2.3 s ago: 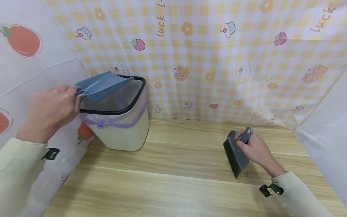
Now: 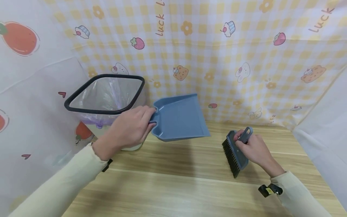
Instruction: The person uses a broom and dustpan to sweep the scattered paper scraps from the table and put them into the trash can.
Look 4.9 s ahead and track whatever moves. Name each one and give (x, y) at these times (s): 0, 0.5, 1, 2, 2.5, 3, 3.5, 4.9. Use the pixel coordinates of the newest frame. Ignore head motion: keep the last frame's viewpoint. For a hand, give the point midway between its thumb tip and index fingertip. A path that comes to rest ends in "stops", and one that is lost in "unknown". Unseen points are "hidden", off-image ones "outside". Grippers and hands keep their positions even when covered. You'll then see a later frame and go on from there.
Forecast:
blue plastic dustpan: (178, 118) (187, 132) (194, 143) (196, 153) (197, 154) stops
blue hand broom with black bristles: (236, 151) (236, 151) (236, 152) (235, 152) (235, 152) (235, 152) (235, 152) (254, 134)
left hand: (152, 117) (165, 129) (173, 139) (181, 149) (181, 150) (183, 152) stops
right hand: (235, 140) (235, 140) (234, 140) (235, 141) (234, 141) (234, 141) (234, 141) (250, 131)

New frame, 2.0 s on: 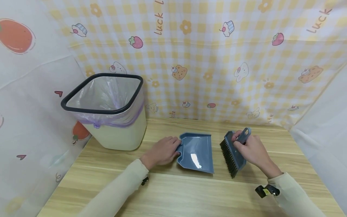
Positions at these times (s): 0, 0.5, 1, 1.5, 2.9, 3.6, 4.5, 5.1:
blue hand broom with black bristles: (234, 152) (233, 152) (233, 152) (233, 152) (252, 134) (235, 139) (236, 148) (225, 151)
larger bunch of yellow paper scraps: hidden hidden hidden hidden (249, 155) (243, 157) (230, 161) (221, 158)
right hand: (233, 141) (232, 141) (232, 141) (232, 141) (248, 131) (233, 136) (231, 141) (223, 143)

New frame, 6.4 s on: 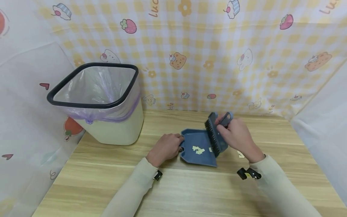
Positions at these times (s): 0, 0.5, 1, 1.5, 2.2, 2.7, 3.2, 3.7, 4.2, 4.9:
blue hand broom with black bristles: (216, 134) (220, 142) (205, 137) (217, 134) (215, 137) (225, 134) (219, 142) (204, 141) (221, 139) (227, 143)
larger bunch of yellow paper scraps: (198, 150) (198, 150) (196, 151) (192, 153) stops
right hand: (216, 125) (216, 134) (203, 130) (219, 124) (219, 128) (229, 123) (217, 132) (203, 131) (221, 126) (226, 130)

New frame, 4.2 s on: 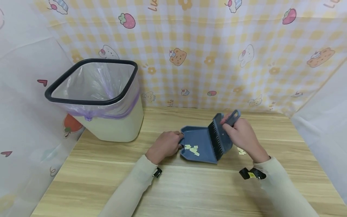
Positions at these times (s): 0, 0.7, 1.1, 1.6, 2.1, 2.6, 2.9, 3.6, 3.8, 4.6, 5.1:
blue plastic dustpan: (197, 145) (197, 145) (195, 143) (192, 137) (192, 134) (194, 127) (194, 121) (188, 106) (183, 100) (139, 79) (105, 74)
blue hand broom with black bristles: (221, 136) (227, 140) stops
larger bunch of yellow paper scraps: (192, 149) (192, 149) (190, 148) (186, 142) (186, 139) (187, 132) (186, 127) (181, 112) (176, 106) (133, 88) (101, 81)
left hand: (181, 142) (180, 142) (178, 140) (174, 134) (173, 132) (172, 126) (170, 120) (161, 103) (155, 98) (111, 80) (73, 77)

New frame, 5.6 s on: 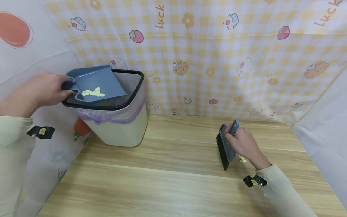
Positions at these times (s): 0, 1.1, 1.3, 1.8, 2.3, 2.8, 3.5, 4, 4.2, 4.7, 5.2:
blue plastic dustpan: (97, 84) (99, 75) (97, 75) (96, 79) (98, 80) (116, 83) (154, 97) (175, 112) (181, 120) (190, 137) (193, 147)
left hand: (65, 87) (70, 75) (68, 75) (64, 82) (69, 83) (87, 88) (126, 97) (150, 109) (157, 117) (169, 134) (173, 143)

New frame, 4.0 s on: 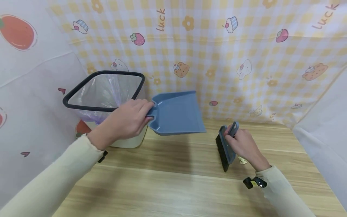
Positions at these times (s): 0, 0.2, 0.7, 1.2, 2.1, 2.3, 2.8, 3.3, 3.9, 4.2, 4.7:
blue plastic dustpan: (176, 113) (182, 122) (190, 138) (193, 148) (192, 154) stops
blue hand broom with black bristles: (226, 146) (226, 147) (226, 147) (226, 147) (226, 147) (226, 147) (229, 145) (259, 145) (253, 157) (240, 155) (220, 151)
left hand: (151, 111) (158, 118) (169, 135) (174, 144) (174, 150) stops
right hand: (224, 135) (224, 135) (224, 134) (224, 135) (225, 136) (225, 135) (228, 134) (258, 135) (246, 145) (232, 143) (215, 140)

